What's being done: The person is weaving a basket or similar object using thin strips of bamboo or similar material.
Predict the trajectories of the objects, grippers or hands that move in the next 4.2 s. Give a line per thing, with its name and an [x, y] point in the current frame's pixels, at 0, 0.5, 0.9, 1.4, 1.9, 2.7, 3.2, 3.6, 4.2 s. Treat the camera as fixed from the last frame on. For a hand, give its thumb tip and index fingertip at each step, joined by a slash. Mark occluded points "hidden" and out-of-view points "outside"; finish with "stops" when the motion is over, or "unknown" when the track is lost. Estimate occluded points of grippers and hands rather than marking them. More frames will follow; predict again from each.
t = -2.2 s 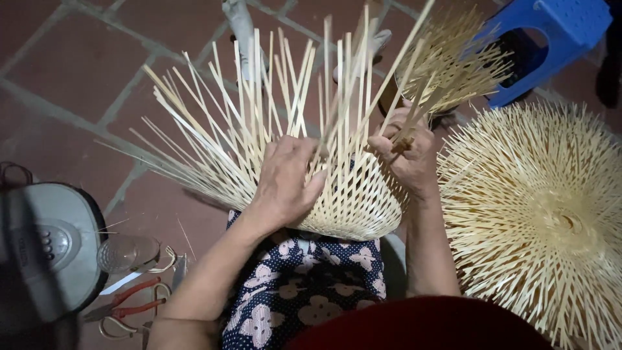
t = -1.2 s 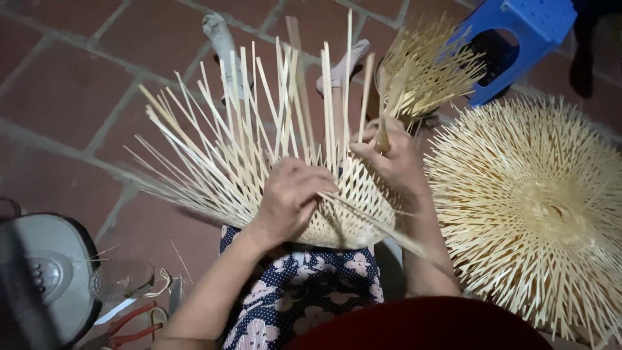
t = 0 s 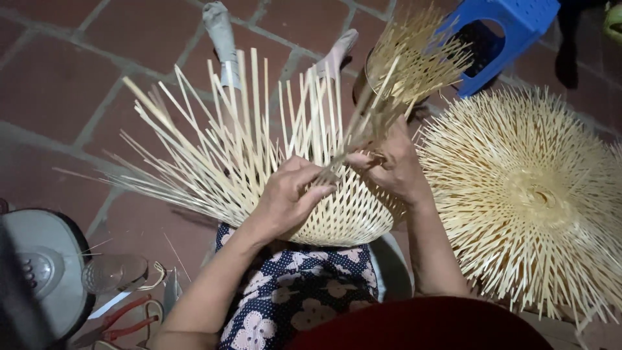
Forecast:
partly woven bamboo basket: [303, 192] [302, 184] [310, 182] [319, 190] [315, 191] [320, 189] [324, 182] [314, 189] [315, 191]
left hand: [330, 192]/[330, 183] [346, 195]/[351, 190] [372, 214]/[372, 196] [358, 189]/[355, 178] [350, 194]/[347, 195] [355, 185]/[350, 183] [328, 166]/[325, 139] [330, 174]/[326, 150] [337, 202]/[336, 180]
right hand: [349, 159]/[355, 150] [361, 151]/[358, 132] [387, 180]/[382, 164] [384, 187]/[384, 175] [372, 155]/[382, 149] [376, 184]/[374, 174] [381, 159]/[385, 161] [374, 155]/[382, 160] [366, 158]/[376, 158]

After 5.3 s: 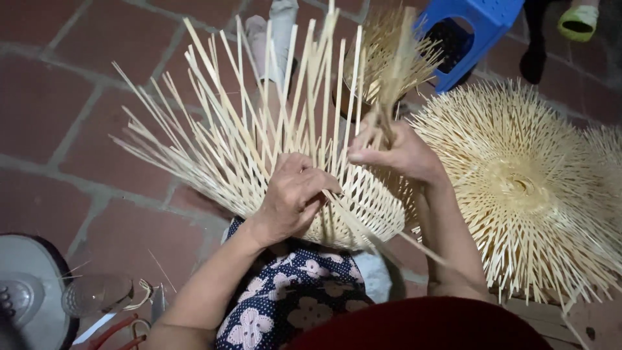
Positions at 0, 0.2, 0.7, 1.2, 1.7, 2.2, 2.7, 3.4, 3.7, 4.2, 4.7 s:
left hand: [328, 182]/[338, 188] [331, 184]/[338, 189] [333, 191]/[329, 188] [335, 185]/[337, 176] [337, 183]/[339, 183] [346, 185]/[348, 183] [339, 183]/[336, 178] [351, 195]/[355, 191] [340, 185]/[338, 175] [337, 185]/[339, 180] [308, 164]/[304, 133]
right hand: [355, 159]/[358, 149] [349, 165]/[346, 150] [361, 185]/[359, 174] [360, 142]/[367, 141] [364, 152]/[362, 141] [372, 160]/[371, 148] [363, 167]/[369, 159] [348, 161]/[355, 111] [359, 172]/[363, 160] [352, 151]/[365, 140] [378, 138]/[382, 134]

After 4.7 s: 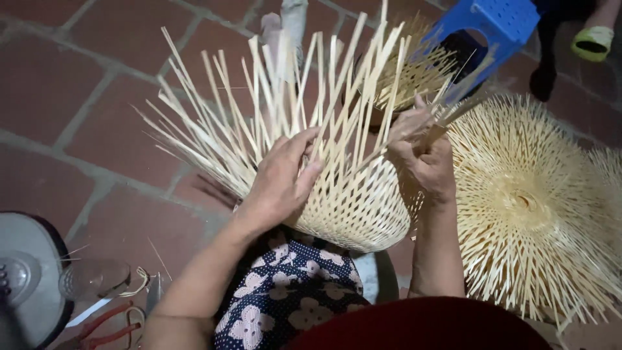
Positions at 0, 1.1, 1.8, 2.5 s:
left hand: [319, 164]/[317, 133] [332, 173]/[328, 168] [349, 189]/[347, 181] [347, 183]/[351, 184]
right hand: [392, 143]/[396, 139] [373, 141]/[375, 140] [378, 144]/[375, 121] [371, 152]/[384, 127]

